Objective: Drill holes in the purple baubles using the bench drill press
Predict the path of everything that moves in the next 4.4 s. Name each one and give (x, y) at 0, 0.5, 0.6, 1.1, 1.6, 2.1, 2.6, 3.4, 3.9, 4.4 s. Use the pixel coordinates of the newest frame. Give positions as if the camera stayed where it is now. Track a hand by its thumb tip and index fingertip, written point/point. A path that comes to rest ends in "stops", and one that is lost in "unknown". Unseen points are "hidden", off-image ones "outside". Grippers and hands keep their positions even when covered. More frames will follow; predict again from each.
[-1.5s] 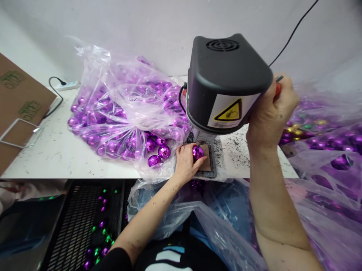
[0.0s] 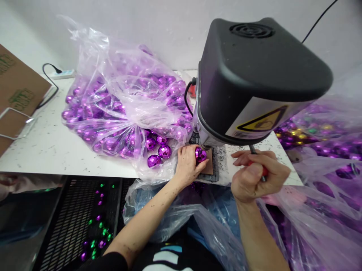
purple bauble: (200, 154) (199, 155) (198, 162) hidden hidden hidden hidden hidden hidden hidden
purple bauble: (165, 152) (165, 152) (165, 152) (165, 151) (173, 152) (184, 158) (189, 153) (200, 155) stops
drill press lever with red knob: (260, 169) (305, 133) (302, 121) (301, 127) (313, 103) (314, 93) (315, 92) (318, 91) (278, 163) (267, 167)
left hand: (206, 159)/(200, 148) (206, 161)/(200, 149) (206, 170)/(201, 156) (170, 152)/(168, 145) (175, 153)/(175, 141) (189, 159)/(186, 148) (195, 155)/(189, 143) (204, 161)/(200, 146) stops
right hand: (247, 162)/(244, 158) (310, 124)/(276, 125) (326, 107)/(282, 115) (322, 113)/(285, 119) (329, 79)/(283, 103) (320, 65)/(285, 99) (316, 66)/(291, 100) (326, 64)/(293, 102) (260, 154)/(260, 149) (249, 159)/(246, 151)

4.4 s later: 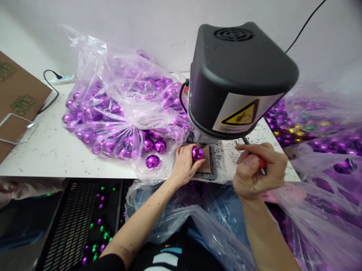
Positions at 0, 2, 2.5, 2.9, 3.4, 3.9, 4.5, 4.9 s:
purple bauble: (160, 146) (160, 146) (172, 163) (184, 156) (195, 154) stops
drill press lever with red knob: (259, 162) (285, 89) (285, 89) (285, 89) (285, 89) (285, 89) (294, 87) (282, 149)
left hand: (203, 159)/(197, 147) (161, 162)/(159, 154) (165, 156)/(174, 149) (191, 161)/(183, 148) (198, 158)/(195, 145) (201, 156)/(195, 143) (203, 158)/(198, 146) (203, 158)/(198, 148)

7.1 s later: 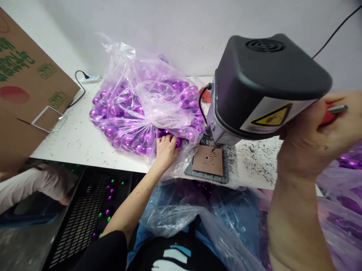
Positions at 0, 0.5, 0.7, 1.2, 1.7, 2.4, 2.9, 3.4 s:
purple bauble: (176, 142) (198, 155) (204, 154) (210, 154) stops
drill press lever with red knob: (325, 115) (322, 95) (322, 95) (318, 95) (326, 102) (307, 151) (285, 165) (278, 168)
left hand: (177, 146)/(177, 137) (203, 161)/(199, 146) (209, 159)/(204, 145) (216, 162)/(210, 148) stops
right hand: (324, 97)/(297, 110) (321, 70)/(295, 97) (324, 70)/(295, 97) (313, 71)/(293, 96) (329, 78)/(298, 102) (283, 139)/(287, 140) (265, 152)/(264, 153) (259, 156)/(257, 154)

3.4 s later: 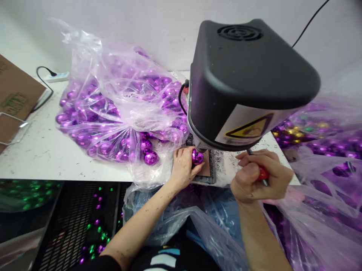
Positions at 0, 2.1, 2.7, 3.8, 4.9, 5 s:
purple bauble: (150, 158) (150, 158) (159, 174) (185, 157) (175, 164) (175, 164)
drill press lever with red knob: (260, 172) hidden (301, 94) (300, 95) (290, 92) (288, 91)
bench drill press: (235, 98) (235, 98) (235, 98) (235, 98) (229, 99) (222, 99)
left hand: (201, 162)/(196, 150) (143, 161)/(147, 157) (159, 185)/(164, 160) (191, 161)/(186, 148) (177, 167)/(169, 157) (177, 167)/(170, 158)

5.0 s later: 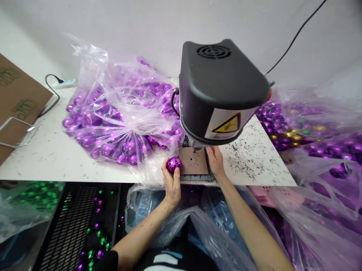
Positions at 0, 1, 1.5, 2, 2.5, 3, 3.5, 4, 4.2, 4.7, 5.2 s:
purple bauble: (174, 165) (176, 167) (186, 162) (193, 158) stops
drill press lever with red knob: (269, 94) (269, 94) (269, 94) (269, 94) (269, 94) (269, 94) (272, 91) (256, 160) (253, 164) (249, 167) (261, 164)
left hand: (176, 168)/(169, 159) (181, 172)/(176, 158) (190, 167)/(184, 153) (197, 163)/(192, 149) stops
right hand: (207, 146)/(206, 141) (214, 158)/(216, 151) (212, 161)/(214, 155) unknown

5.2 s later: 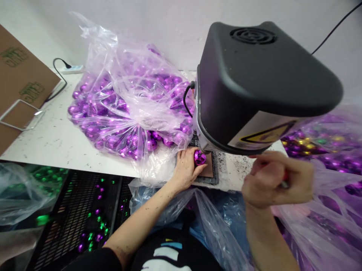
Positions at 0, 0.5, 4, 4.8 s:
purple bauble: (199, 157) (190, 166) hidden hidden
plastic bag of purple baubles: (130, 108) (130, 108) (131, 114) (130, 118)
left hand: (204, 163)/(199, 150) (197, 174)/(190, 156) (153, 130)/(153, 124) (148, 125)/(154, 111)
right hand: (265, 156)/(252, 154) (219, 206)/(221, 195) (159, 160)/(157, 145) (164, 139)/(171, 127)

